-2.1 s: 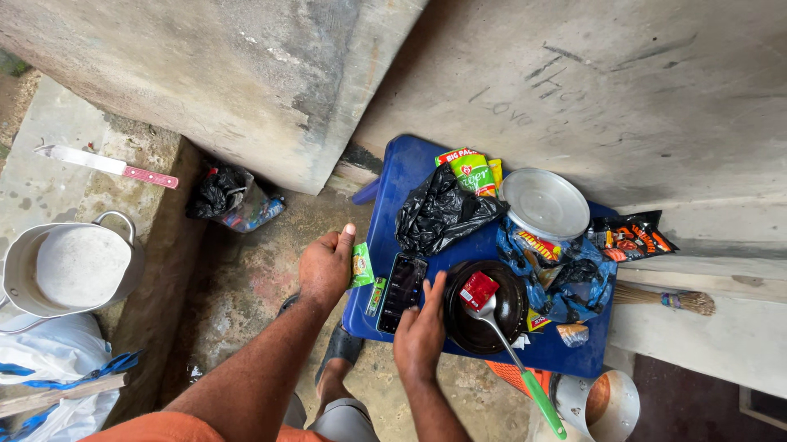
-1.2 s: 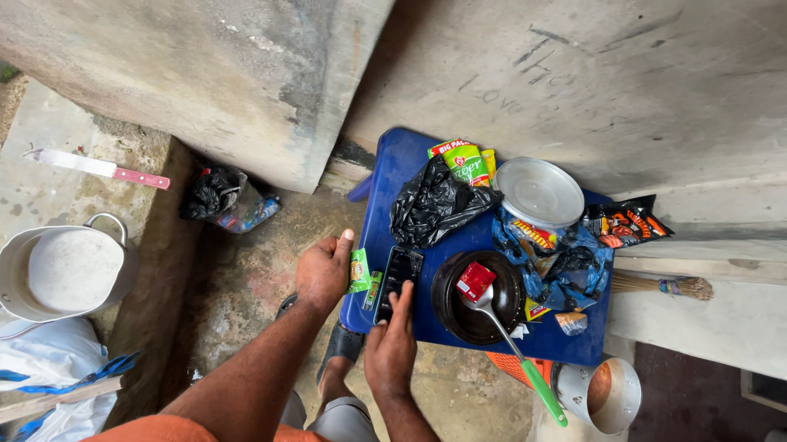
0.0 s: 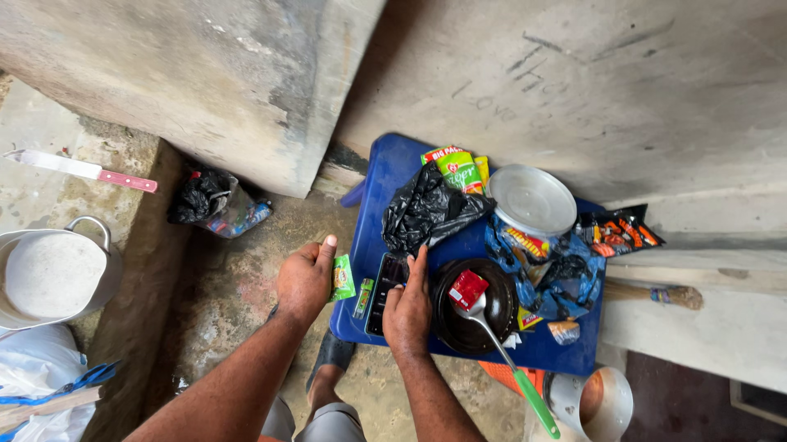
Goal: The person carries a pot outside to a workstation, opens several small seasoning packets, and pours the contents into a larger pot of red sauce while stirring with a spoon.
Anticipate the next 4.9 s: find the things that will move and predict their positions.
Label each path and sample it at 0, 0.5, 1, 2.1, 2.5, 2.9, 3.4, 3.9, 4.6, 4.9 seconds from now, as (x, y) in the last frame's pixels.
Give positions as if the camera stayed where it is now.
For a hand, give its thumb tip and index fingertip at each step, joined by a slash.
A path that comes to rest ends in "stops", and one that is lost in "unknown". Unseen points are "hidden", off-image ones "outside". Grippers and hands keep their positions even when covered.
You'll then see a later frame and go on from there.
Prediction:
small green seasoning packet: (342, 277) (226, 269) (80, 240) outside outside outside outside outside outside outside
knife with pink handle: (84, 171) (84, 171) (54, 169) outside outside outside outside outside outside outside
left hand: (334, 238)/(332, 268) (193, 240)/(216, 271) (26, 216)/(65, 221) outside outside outside outside outside outside outside
right hand: (402, 289)/(429, 247) (262, 266)/(280, 216) (129, 202)/(125, 170) outside outside outside outside outside outside outside

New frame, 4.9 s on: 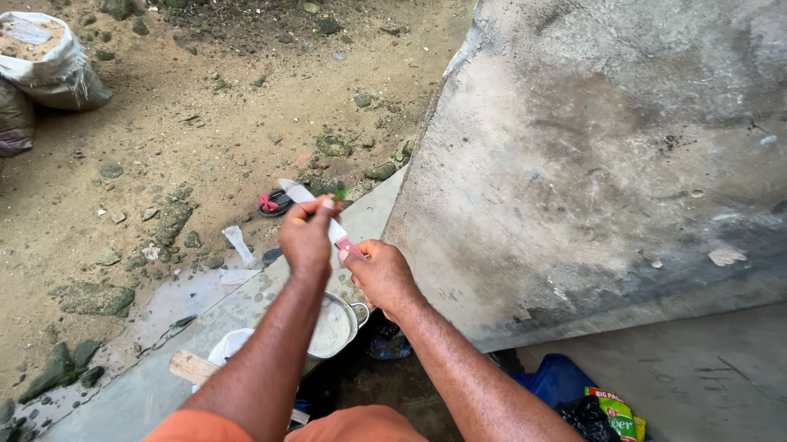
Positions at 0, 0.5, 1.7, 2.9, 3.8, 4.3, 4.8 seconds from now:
small green seasoning packet: (338, 196) (333, 203) (317, 201) (337, 216) (340, 203) (349, 220) (329, 257)
knife with pink handle: (331, 227) (315, 217) (320, 242) (348, 204) (337, 222) (348, 213) (378, 274)
left hand: (328, 201)/(328, 199) (322, 215)/(322, 216) (304, 210)/(303, 208) (332, 217)/(332, 215) (329, 210)/(329, 209) (335, 226)/(334, 225) (314, 259)/(317, 257)
right hand: (341, 254)/(345, 262) (333, 251)/(341, 259) (334, 267)/(345, 271) (352, 238)/(352, 239) (344, 250)/(346, 252) (357, 240)/(359, 248) (383, 293)/(383, 302)

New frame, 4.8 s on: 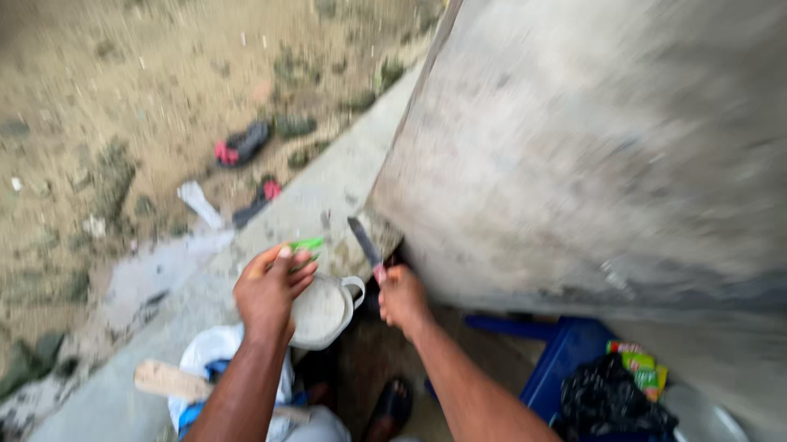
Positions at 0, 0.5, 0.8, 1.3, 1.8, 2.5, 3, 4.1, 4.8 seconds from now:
small green seasoning packet: (305, 246) (333, 269) (350, 267) (454, 303) outside outside outside outside outside
knife with pink handle: (370, 250) (346, 260) (354, 263) (354, 263) (354, 263) hidden hidden hidden hidden
thin green strip of packet: hidden hidden hidden (413, 245) (478, 399) hidden hidden hidden hidden
left hand: (286, 253)/(289, 246) (315, 270)/(321, 268) (331, 266)/(337, 266) (377, 239)/(360, 222) (642, 436)/(638, 434) outside outside outside outside
right hand: (379, 274)/(380, 282) (369, 282)/(375, 276) (364, 284)/(362, 265) (458, 314)/(449, 305) outside outside outside outside outside

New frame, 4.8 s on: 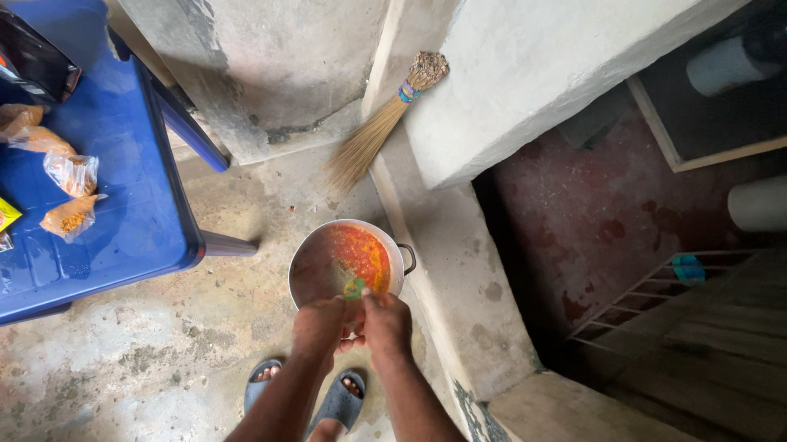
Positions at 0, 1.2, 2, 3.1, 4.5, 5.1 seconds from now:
small green seasoning packet: (354, 290) (345, 276) (356, 278) (240, 299) outside outside
left hand: (338, 299)/(347, 308) (330, 292)/(320, 279) (341, 281)/(340, 279) (121, 412)/(125, 404) outside outside
right hand: (364, 291)/(359, 299) (362, 284)/(361, 274) (368, 287)/(371, 289) (238, 387)/(230, 341) outside outside

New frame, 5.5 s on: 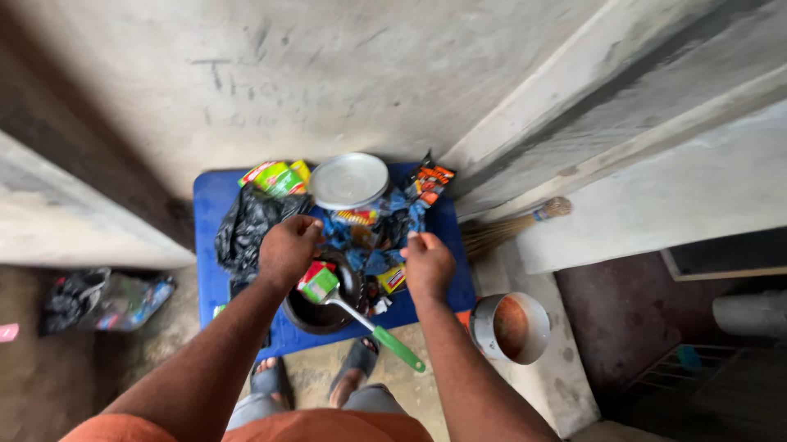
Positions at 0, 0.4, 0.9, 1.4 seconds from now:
metal spoon with green handle: (366, 323) (366, 323) (374, 318) (405, 288)
left hand: (319, 224)/(320, 228) (371, 190)/(367, 193) (324, 250)/(319, 255) (325, 262)/(317, 264)
right hand: (411, 234)/(409, 244) (470, 217)/(464, 222) (380, 337)/(381, 334) (413, 298)/(403, 278)

